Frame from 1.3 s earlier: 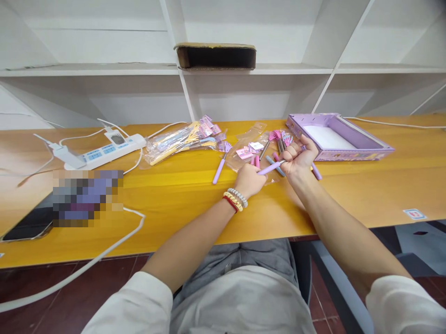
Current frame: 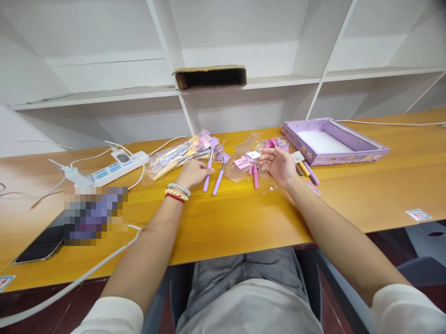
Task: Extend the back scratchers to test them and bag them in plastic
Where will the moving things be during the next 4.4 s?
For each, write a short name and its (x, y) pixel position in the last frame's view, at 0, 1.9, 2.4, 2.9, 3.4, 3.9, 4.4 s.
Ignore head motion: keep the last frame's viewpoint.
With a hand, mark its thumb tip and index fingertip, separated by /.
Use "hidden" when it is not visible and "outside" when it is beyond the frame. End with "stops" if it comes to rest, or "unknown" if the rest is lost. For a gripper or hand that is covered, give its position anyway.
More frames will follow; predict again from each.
purple back scratcher: (209, 167) (212, 174) (210, 177) (211, 176) (216, 166) stops
left hand: (214, 170)/(207, 179) (219, 186)/(215, 185) (218, 185)/(213, 183) (218, 183)/(211, 187) (219, 174)/(217, 169) (218, 174)/(218, 172) (222, 177)/(222, 176)
right hand: (274, 147)/(265, 151) (274, 149)/(274, 159) (273, 152)/(274, 162) (280, 150)/(280, 159) (288, 160)/(287, 159) (267, 168)/(271, 171) (298, 162)/(300, 163)

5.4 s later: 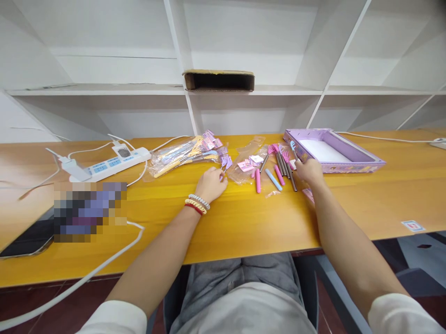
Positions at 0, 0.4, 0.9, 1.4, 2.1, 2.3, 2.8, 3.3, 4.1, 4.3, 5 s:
blue claw on metal rod: (296, 156) (241, 165) (231, 172) (233, 172) (275, 151) (265, 156) (286, 139) (260, 155) (290, 158) (289, 158) (290, 163)
blue handle grip: (273, 179) (273, 179) (273, 179) (273, 179) (273, 179) (273, 179) (279, 168) (248, 178) (245, 177) stops
left hand: (225, 179)/(224, 179) (233, 169)/(233, 173) (221, 159)/(216, 156) (231, 164)/(231, 168) (227, 172)/(229, 171) (226, 172)/(227, 171) (235, 176)/(235, 176) (248, 188)/(251, 183) (240, 182)/(243, 179) (241, 181)/(245, 178) (243, 181)/(246, 181)
right hand: (296, 162)/(298, 168) (257, 177)/(256, 175) (252, 180)/(251, 179) (248, 189)/(251, 190) (277, 175)/(284, 178) (272, 181)/(277, 180) (276, 167)/(284, 169) (246, 182)/(260, 181) (269, 155)/(262, 166) (269, 155)/(259, 165) (267, 163)/(260, 171)

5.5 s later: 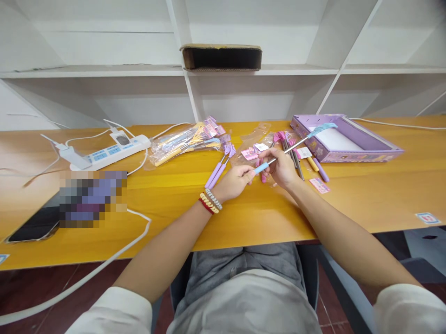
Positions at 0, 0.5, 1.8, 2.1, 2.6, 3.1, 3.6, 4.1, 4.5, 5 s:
blue claw on metal rod: (300, 143) (285, 159) (271, 158) (262, 169) (263, 171) (264, 172) (264, 173) (262, 163) (221, 147) (221, 151)
blue handle grip: (259, 170) (251, 172) (239, 167) (238, 171) (242, 174) (247, 175) (248, 175) (239, 168) (210, 157) (209, 170)
left hand: (257, 172)/(253, 183) (251, 175)/(253, 173) (240, 169)/(240, 171) (239, 173)/(237, 176) (243, 176)/(239, 179) (247, 176)/(243, 180) (249, 177)/(245, 182) (239, 170)/(234, 175) (210, 158)/(206, 165) (211, 170)/(208, 177)
right hand: (269, 149)/(261, 158) (313, 130)/(310, 150) (293, 139)/(286, 145) (267, 165)/(279, 173) (264, 158)/(273, 176) (263, 160)/(270, 177) (264, 161)/(269, 176) (272, 149)/(268, 156) (288, 140)/(283, 150) (296, 145)/(294, 151)

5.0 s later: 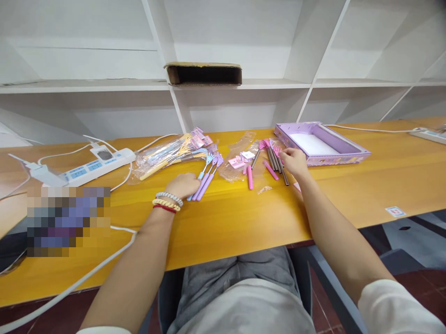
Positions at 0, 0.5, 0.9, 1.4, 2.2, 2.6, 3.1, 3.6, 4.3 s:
pink claw on metal rod: (257, 154) (257, 154) (256, 156) (260, 158) (263, 135) (269, 152) (247, 160) (255, 156) (245, 162)
pink handle grip: (250, 177) (250, 177) (250, 177) (250, 177) (250, 177) (250, 177) (254, 182) (256, 181) (235, 178)
left hand: (199, 181)/(197, 188) (208, 173)/(202, 173) (212, 175)/(209, 174) (215, 176)/(213, 176) (214, 176)/(213, 176) (214, 175)/(214, 177) (218, 177)/(218, 177) (220, 178)/(219, 178) (236, 186)/(236, 182)
right hand: (279, 152)/(278, 158) (276, 161)/(273, 162) (253, 171)/(249, 166) (254, 169)/(260, 174) (266, 154)/(269, 145) (258, 164)/(263, 160) (250, 179)/(252, 182) (253, 177)/(256, 177) (237, 172)/(245, 165)

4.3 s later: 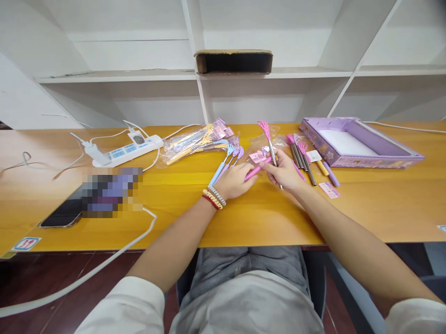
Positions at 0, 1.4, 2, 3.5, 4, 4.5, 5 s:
pink claw on metal rod: (272, 153) (300, 146) (299, 149) (295, 148) (290, 154) (289, 154) (284, 156)
pink handle grip: (256, 170) (252, 162) (251, 164) (253, 166) (251, 169) (259, 168) (261, 169)
left hand: (256, 178)/(256, 174) (249, 166)/(245, 168) (248, 168)/(245, 172) (251, 169)/(247, 173) (252, 170)/(244, 178) (257, 171)/(249, 181) (261, 171)/(252, 182)
right hand: (259, 164)/(268, 158) (285, 145)/(287, 149) (281, 149)/(285, 153) (316, 132)/(304, 141) (307, 140)/(298, 150) (303, 138)/(293, 153) (296, 141)/(285, 155)

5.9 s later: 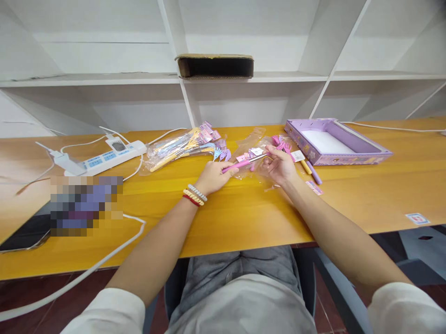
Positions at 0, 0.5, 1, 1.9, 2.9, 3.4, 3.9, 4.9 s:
pink claw on metal rod: (263, 156) (252, 172) (253, 174) (251, 177) (257, 176) (215, 136) (208, 152) (211, 154)
pink handle grip: (236, 166) (226, 172) (229, 175) (232, 177) (236, 177) (200, 151) (194, 173) (205, 167)
left hand: (238, 169)/(238, 171) (225, 174)/(222, 182) (228, 174)/(222, 185) (231, 177)/(227, 182) (235, 179)/(233, 184) (204, 153)/(203, 159) (199, 170)/(191, 176) (212, 164)/(204, 162)
right hand: (268, 145)/(268, 149) (256, 174)/(257, 173) (254, 177)/(271, 180) (251, 178)/(267, 182) (260, 164)/(262, 179) (282, 144)/(270, 153) (275, 148)/(268, 158) (296, 151)/(295, 154)

